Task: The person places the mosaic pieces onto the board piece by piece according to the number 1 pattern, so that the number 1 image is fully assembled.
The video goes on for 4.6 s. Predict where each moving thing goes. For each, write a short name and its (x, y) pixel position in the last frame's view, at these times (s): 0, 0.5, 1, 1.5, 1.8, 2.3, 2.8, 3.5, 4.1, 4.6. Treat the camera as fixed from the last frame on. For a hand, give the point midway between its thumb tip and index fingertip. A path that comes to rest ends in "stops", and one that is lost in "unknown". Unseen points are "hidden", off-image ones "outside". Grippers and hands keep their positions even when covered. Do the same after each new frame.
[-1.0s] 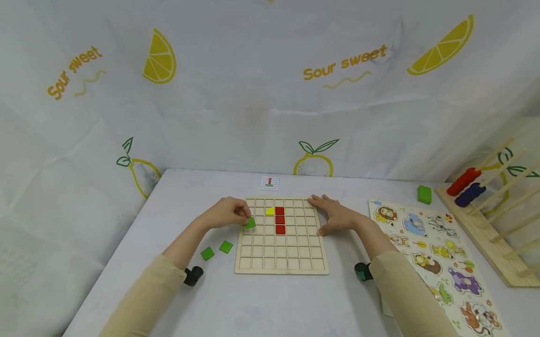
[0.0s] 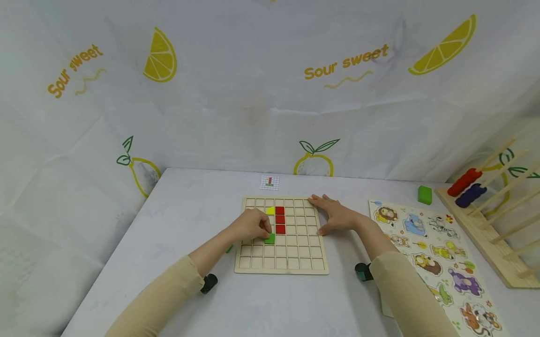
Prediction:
left hand: (275, 237) (276, 238) (276, 238) (276, 236) (265, 235) (240, 239) (233, 243) stops

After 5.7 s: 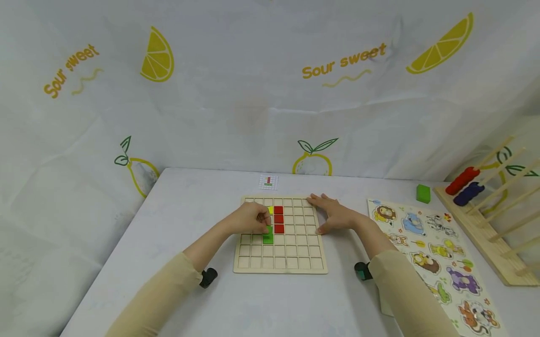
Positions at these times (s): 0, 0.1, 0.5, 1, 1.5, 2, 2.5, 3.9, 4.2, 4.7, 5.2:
green square mosaic tile: (268, 231) (273, 230) (280, 236) stops
left hand: (274, 231) (279, 231) (289, 236) (287, 238) (287, 240) (287, 240) (281, 229) (217, 247) (212, 251) stops

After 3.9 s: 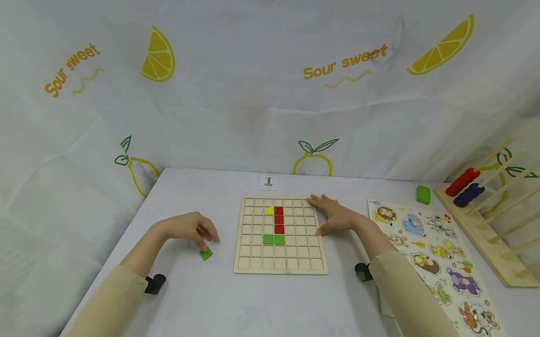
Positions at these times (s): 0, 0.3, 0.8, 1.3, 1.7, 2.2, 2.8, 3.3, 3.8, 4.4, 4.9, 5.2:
green square mosaic tile: (206, 254) (206, 254) (206, 253) (206, 253) (207, 252) (207, 250) (213, 248) (240, 239) (272, 231) (289, 234) (291, 238) (291, 239)
left hand: (217, 247) (212, 251) (211, 254) (211, 255) (211, 254) (210, 252) (217, 249) (247, 240) (279, 232) (298, 235) stops

